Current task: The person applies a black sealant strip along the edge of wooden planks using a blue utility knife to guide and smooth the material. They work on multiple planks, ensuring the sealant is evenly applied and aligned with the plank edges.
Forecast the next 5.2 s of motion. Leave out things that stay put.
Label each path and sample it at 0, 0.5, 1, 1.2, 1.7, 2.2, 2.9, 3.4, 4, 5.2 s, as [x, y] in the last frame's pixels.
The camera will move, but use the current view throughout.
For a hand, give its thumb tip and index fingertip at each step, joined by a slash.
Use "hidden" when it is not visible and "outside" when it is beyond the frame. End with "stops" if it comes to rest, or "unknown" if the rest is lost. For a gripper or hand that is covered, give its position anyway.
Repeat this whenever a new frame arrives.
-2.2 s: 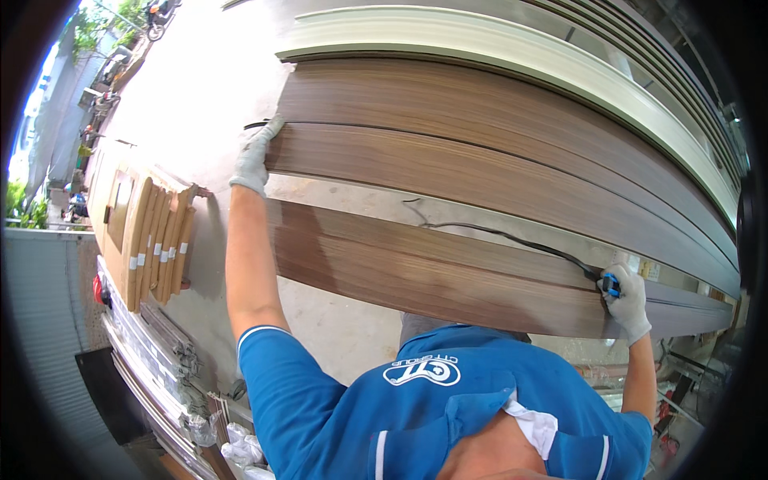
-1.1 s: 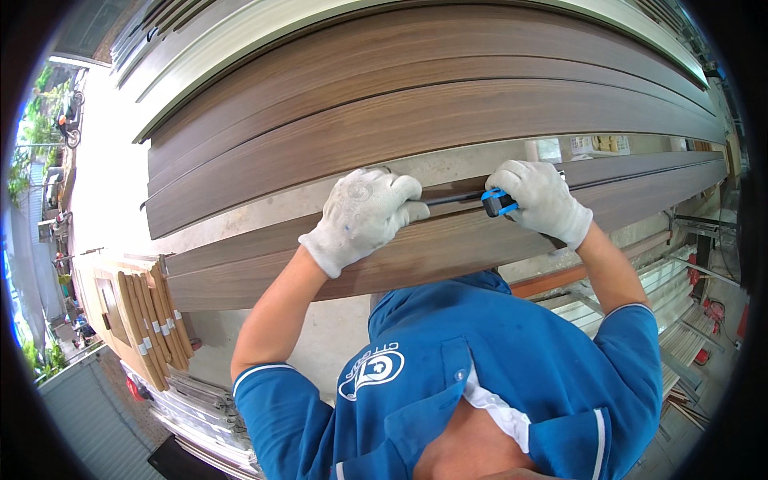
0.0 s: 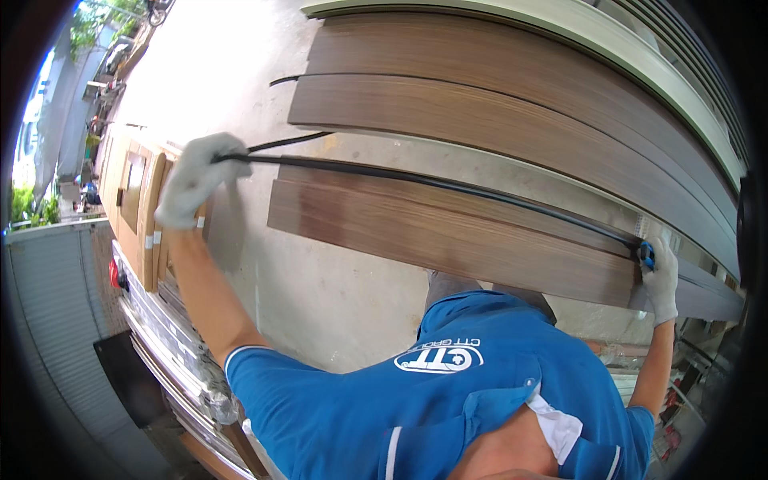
blue utility knife: [647, 256] [652, 252] [651, 259] [664, 249] [661, 252] [678, 250] [672, 262] [661, 259] [636, 246] [572, 225]
black sealant strip: [444, 182] [446, 192] [492, 221] [479, 223] [568, 237] [598, 245] stops
left hand: [250, 176]/[251, 165] [270, 172]/[275, 178] [244, 172]/[247, 166] [240, 171]/[248, 170] [501, 224]/[505, 206] [514, 218]/[514, 209] [445, 199]/[424, 189] [432, 236]/[416, 219] [439, 236]/[426, 220] [461, 271]/[455, 264]
right hand: [646, 260]/[649, 244] [647, 250]/[652, 239] [638, 262]/[645, 251] [649, 256]/[659, 237] [652, 260]/[658, 237] [678, 260]/[678, 239] [671, 270]/[675, 258] [660, 268]/[662, 256] [636, 257]/[639, 244] [572, 233]/[578, 218]

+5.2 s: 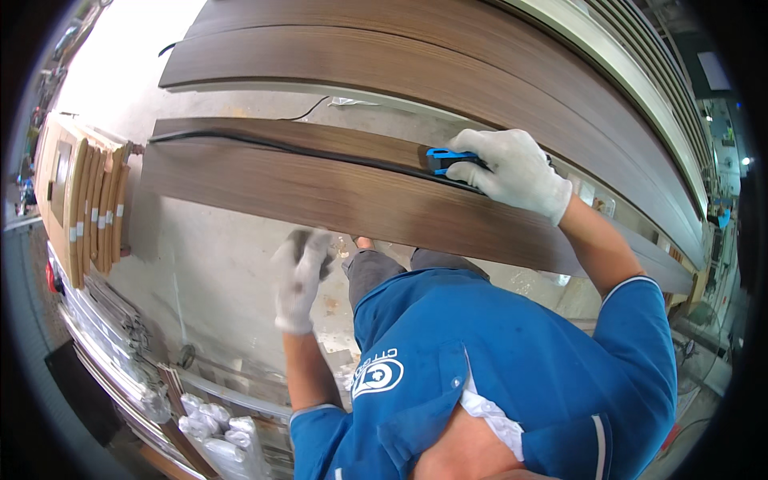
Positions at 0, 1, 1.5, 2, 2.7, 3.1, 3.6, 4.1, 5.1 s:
blue utility knife: [451, 162] [548, 179] [525, 189] [496, 180] [464, 171] [375, 149] [384, 147] [375, 148] [196, 123]
black sealant strip: [318, 154] [394, 165] [384, 172] [374, 162] [378, 159] [312, 151] [244, 142] [257, 153] [176, 136]
left hand: [315, 217]/[315, 213] [283, 142]/[285, 131] [284, 137]/[277, 134] [297, 138]/[286, 136] [326, 143]/[312, 141] [277, 142]/[268, 139] [169, 129]/[168, 130] [157, 135]/[163, 142] [159, 129]/[173, 131]
right hand: [451, 170]/[459, 154] [547, 189]/[550, 172] [526, 202]/[528, 183] [502, 193]/[501, 175] [465, 184]/[472, 169] [382, 162]/[395, 146] [389, 164]/[385, 136] [376, 160]/[378, 138] [193, 131]/[206, 119]

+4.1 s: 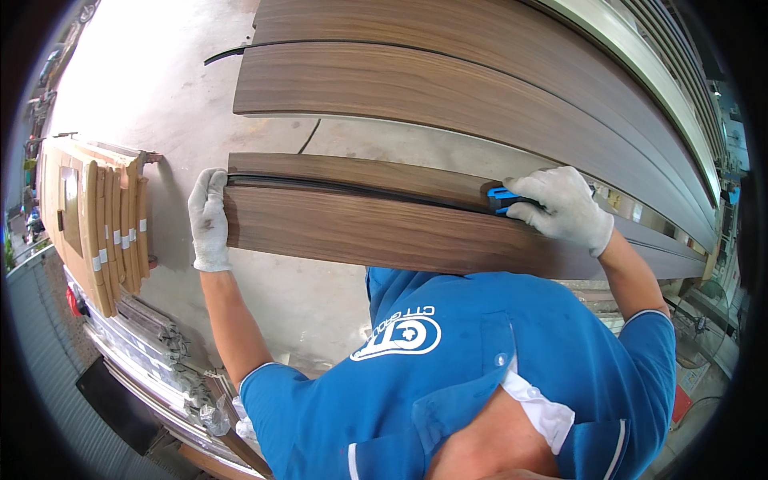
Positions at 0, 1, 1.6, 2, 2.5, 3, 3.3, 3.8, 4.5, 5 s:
blue utility knife: [508, 200] [294, 166] [263, 160] [258, 162] [254, 159] [270, 163] [491, 197] [634, 242] [650, 279] [643, 276]
black sealant strip: [366, 192] [289, 164] [276, 160] [267, 158] [268, 156] [277, 158] [350, 180] [666, 281] stops
left hand: [220, 172]/[227, 178] [223, 167]/[241, 166] [235, 183]/[237, 173] [233, 180]/[237, 172] [238, 178]/[235, 169] [237, 179]/[233, 168] [231, 184]/[229, 170] [470, 254]/[446, 193] [557, 281]/[569, 219] [572, 281]/[596, 232]
right hand: [510, 213]/[509, 191] [294, 178]/[309, 161] [261, 175]/[271, 154] [255, 174]/[269, 155] [253, 173]/[267, 153] [272, 177]/[285, 156] [491, 209]/[489, 189] [643, 255]/[632, 203] [650, 290]/[649, 267] [644, 283]/[641, 266]

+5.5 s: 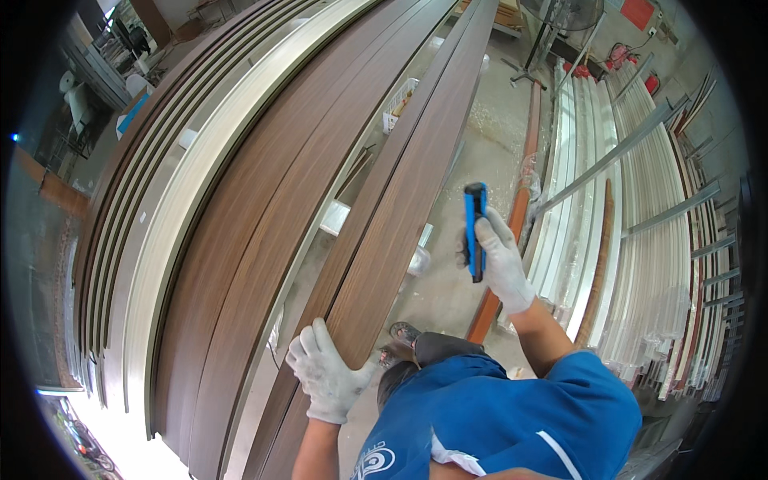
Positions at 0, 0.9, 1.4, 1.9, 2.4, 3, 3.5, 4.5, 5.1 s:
blue utility knife: [475, 232] [576, 137] [523, 23] [457, 14] [456, 26] [465, 13] [463, 7] [471, 14] [468, 16]
left hand: [378, 352]/[321, 321] [466, 91]/[436, 77] [475, 76]/[445, 57] [486, 49]/[457, 35] [486, 49]/[455, 33] [487, 54]/[456, 35] [488, 28]/[478, 41] stops
right hand: [479, 219]/[463, 220] [578, 125]/[568, 127] [522, 22]/[516, 22] [458, 15]/[452, 14] [461, 26]/[455, 25] [470, 13]/[464, 12] [466, 7]/[459, 6] [474, 13]/[469, 14] [472, 15]/[465, 17]

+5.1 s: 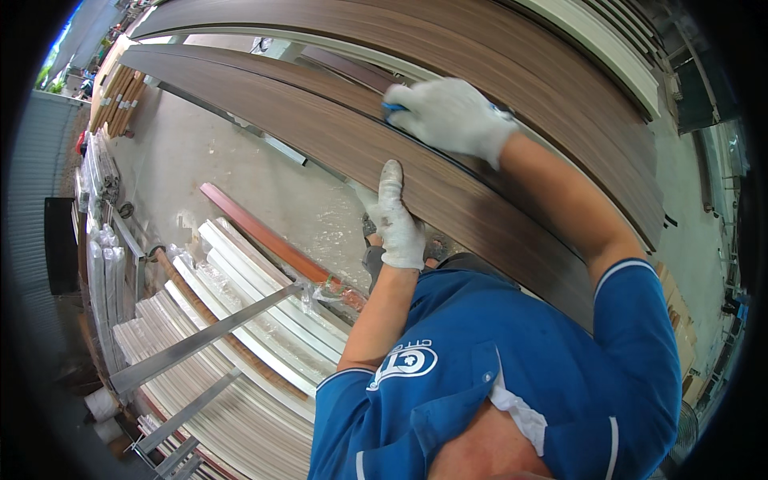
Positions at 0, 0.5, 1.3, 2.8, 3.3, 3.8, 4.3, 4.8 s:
blue utility knife: [396, 110] [396, 116] [529, 202] [376, 109] [370, 106] [381, 110] [416, 130] [367, 108]
right hand: [394, 119]/[402, 108] [399, 123]/[406, 118] [533, 218]/[536, 202] [381, 116]/[384, 108] [378, 115]/[386, 109] [381, 118]/[385, 107] [419, 145]/[427, 131] [379, 119]/[385, 109]

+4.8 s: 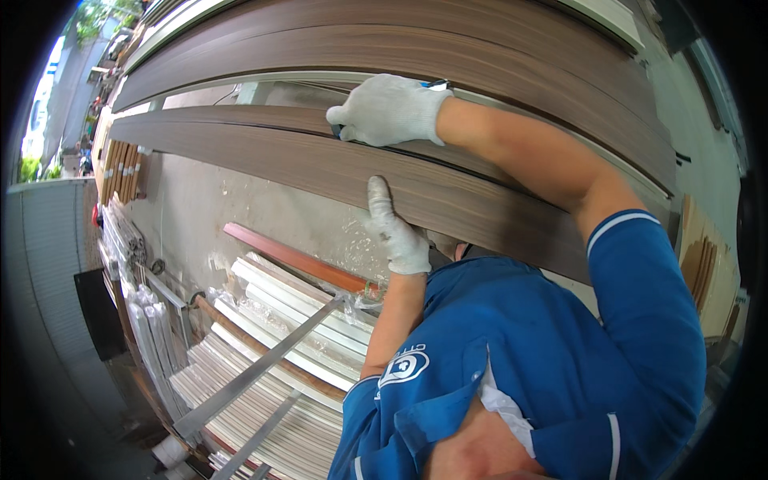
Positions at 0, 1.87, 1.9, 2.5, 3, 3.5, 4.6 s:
blue utility knife: [340, 128] [161, 188] [159, 187] [136, 191] [124, 167] [119, 147] [137, 136]
black sealant strip: [300, 131] [300, 131] [300, 131] [300, 131] [300, 131] [300, 131] [118, 129]
left hand: [374, 181]/[376, 170] [167, 196]/[177, 191] [167, 196]/[176, 191] [136, 199]/[139, 199] [119, 171]/[123, 169] [126, 139]/[128, 134] [116, 139]/[118, 144]
right hand: [353, 136]/[357, 124] [160, 193]/[158, 186] [157, 191]/[155, 183] [138, 186]/[136, 182] [124, 169]/[124, 167] [117, 150]/[122, 150] [136, 140]/[137, 138]

